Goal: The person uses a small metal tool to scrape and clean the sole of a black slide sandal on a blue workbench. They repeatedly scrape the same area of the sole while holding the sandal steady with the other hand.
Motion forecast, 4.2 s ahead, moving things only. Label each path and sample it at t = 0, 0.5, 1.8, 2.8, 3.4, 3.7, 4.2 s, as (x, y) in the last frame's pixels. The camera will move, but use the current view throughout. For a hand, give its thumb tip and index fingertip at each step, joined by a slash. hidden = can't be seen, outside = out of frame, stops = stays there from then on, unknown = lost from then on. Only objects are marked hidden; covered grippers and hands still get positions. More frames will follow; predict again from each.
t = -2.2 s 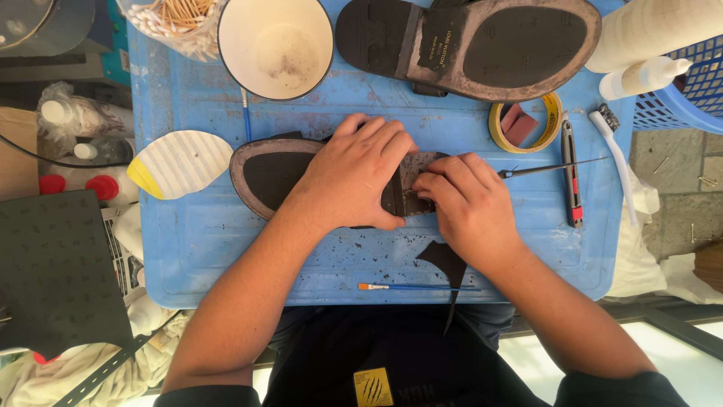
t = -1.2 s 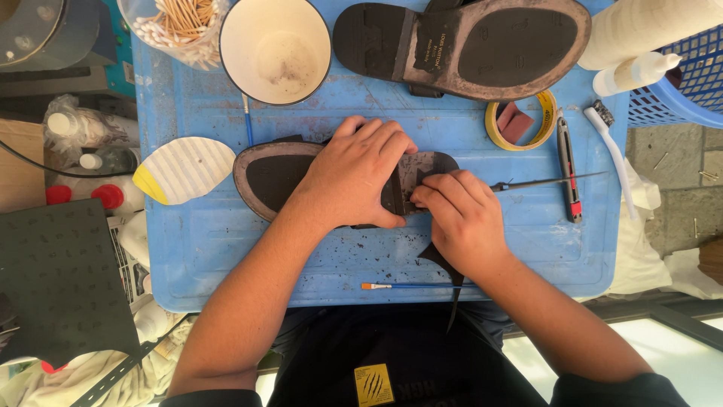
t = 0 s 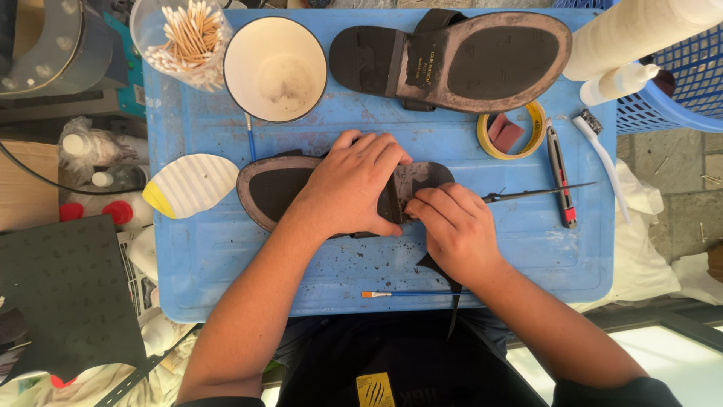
black slide sandal: (345, 193) (346, 193) (427, 239) (356, 190) (341, 188) (341, 189) (339, 195)
thin metal scraping tool: (500, 197) (505, 197) (572, 277) (530, 187) (542, 149) (522, 154) (537, 154)
left hand: (396, 235)/(403, 165) (397, 234)/(402, 163) outside (425, 234)/(412, 153) (413, 230)/(393, 159) (411, 233)/(392, 162) (431, 203)/(427, 149)
right hand: (429, 218)/(413, 206) (432, 218)/(417, 207) (502, 262)/(501, 254) (455, 199)/(448, 188) (460, 132)/(462, 123) (446, 160)/(443, 148) (462, 148)/(462, 136)

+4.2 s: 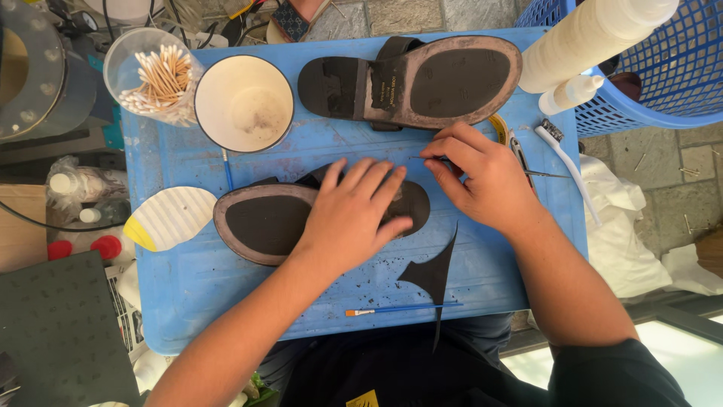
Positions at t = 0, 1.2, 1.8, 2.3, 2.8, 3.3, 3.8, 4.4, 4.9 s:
black slide sandal: (322, 217) (324, 206) (329, 201) stops
thin metal scraping tool: (497, 167) (481, 165) (483, 178) stops
left hand: (407, 219)/(399, 169) (373, 240)/(370, 169) stops
right hand: (429, 166)/(427, 154) (408, 204)/(409, 190) (395, 202)/(401, 194) (394, 201)/(400, 193) (391, 197)/(397, 190) (392, 204)/(397, 195) (390, 205)/(394, 195) (392, 198)/(398, 191) (392, 200)/(398, 192)

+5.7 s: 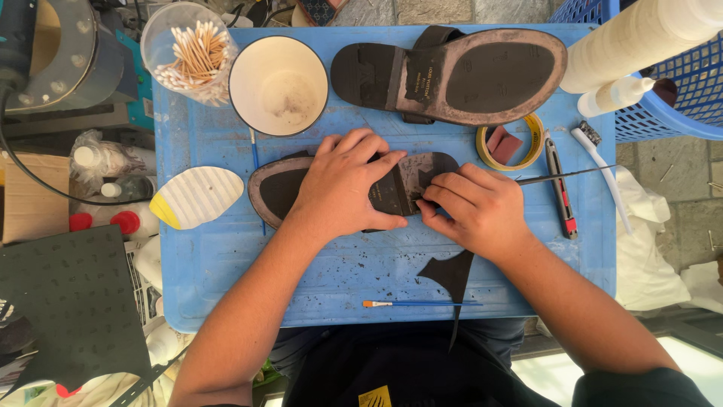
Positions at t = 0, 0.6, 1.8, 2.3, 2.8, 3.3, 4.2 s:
left hand: (399, 229)/(401, 157) (399, 229)/(401, 156) (398, 228)/(400, 157) (398, 228)/(400, 157) (399, 228)/(401, 158) (399, 229)/(401, 157) (416, 229)/(405, 150)
right hand: (425, 202)/(429, 193) (424, 209)/(430, 198) (424, 207)/(428, 199) (425, 210)/(427, 201) (425, 211)/(429, 202) (426, 208)/(430, 199) (448, 188)/(452, 178)

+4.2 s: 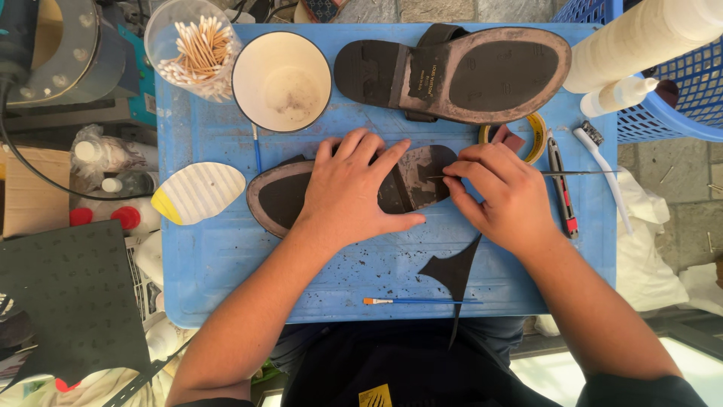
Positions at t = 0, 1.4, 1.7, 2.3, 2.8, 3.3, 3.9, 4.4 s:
black slide sandal: (351, 189) (349, 204) (353, 205) stops
thin metal scraping tool: (529, 173) (504, 214) stops
left hand: (415, 223)/(404, 143) (408, 209)/(380, 138) (411, 204)/(377, 136) stops
right hand: (448, 182)/(452, 171) (427, 194)/(434, 186) (424, 195)/(434, 193) stops

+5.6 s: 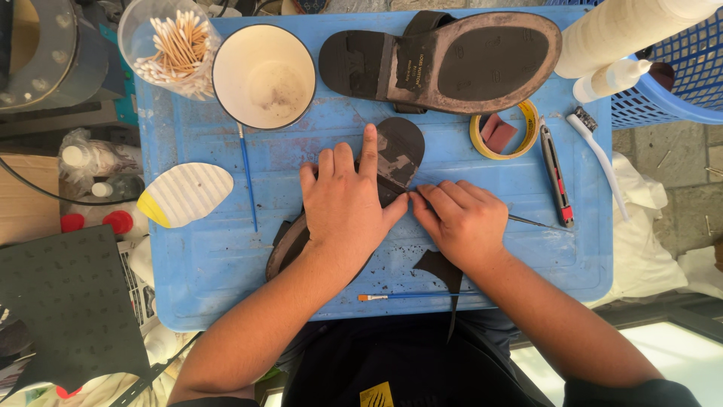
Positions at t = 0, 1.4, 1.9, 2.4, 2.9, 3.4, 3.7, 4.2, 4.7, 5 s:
right hand: (415, 195)/(423, 191) (416, 190)/(424, 187) (414, 195)/(422, 191) (414, 192)/(424, 190) (414, 196)/(424, 194) (415, 192)/(423, 188) (415, 192)/(423, 186) (414, 192)/(423, 188) (415, 187)/(424, 183) (439, 176)/(442, 167)

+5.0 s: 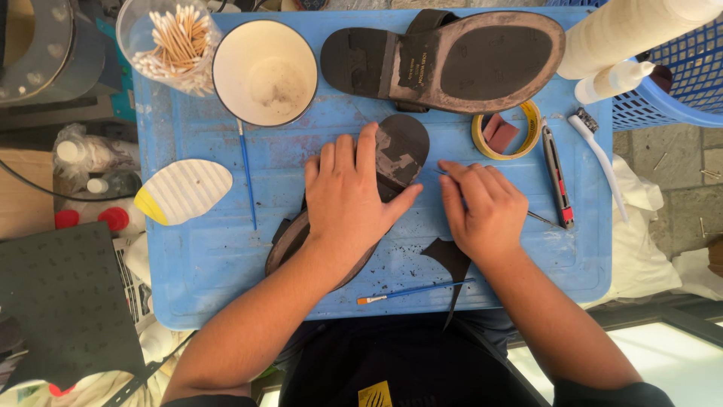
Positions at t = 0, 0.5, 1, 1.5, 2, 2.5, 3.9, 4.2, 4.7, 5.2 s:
thin metal scraping tool: (500, 200) (505, 201) (498, 206) (498, 207) (497, 209) (497, 210) (496, 211) stops
left hand: (418, 190)/(370, 125) (389, 150)/(372, 122) (407, 205)/(388, 113) stops
right hand: (443, 176)/(445, 167) (444, 183)/(445, 164) (426, 191)/(432, 185) (426, 184)/(437, 182) (425, 184)/(435, 184) (426, 181)/(437, 182) (427, 186)/(437, 186) (424, 189)/(434, 187) stops

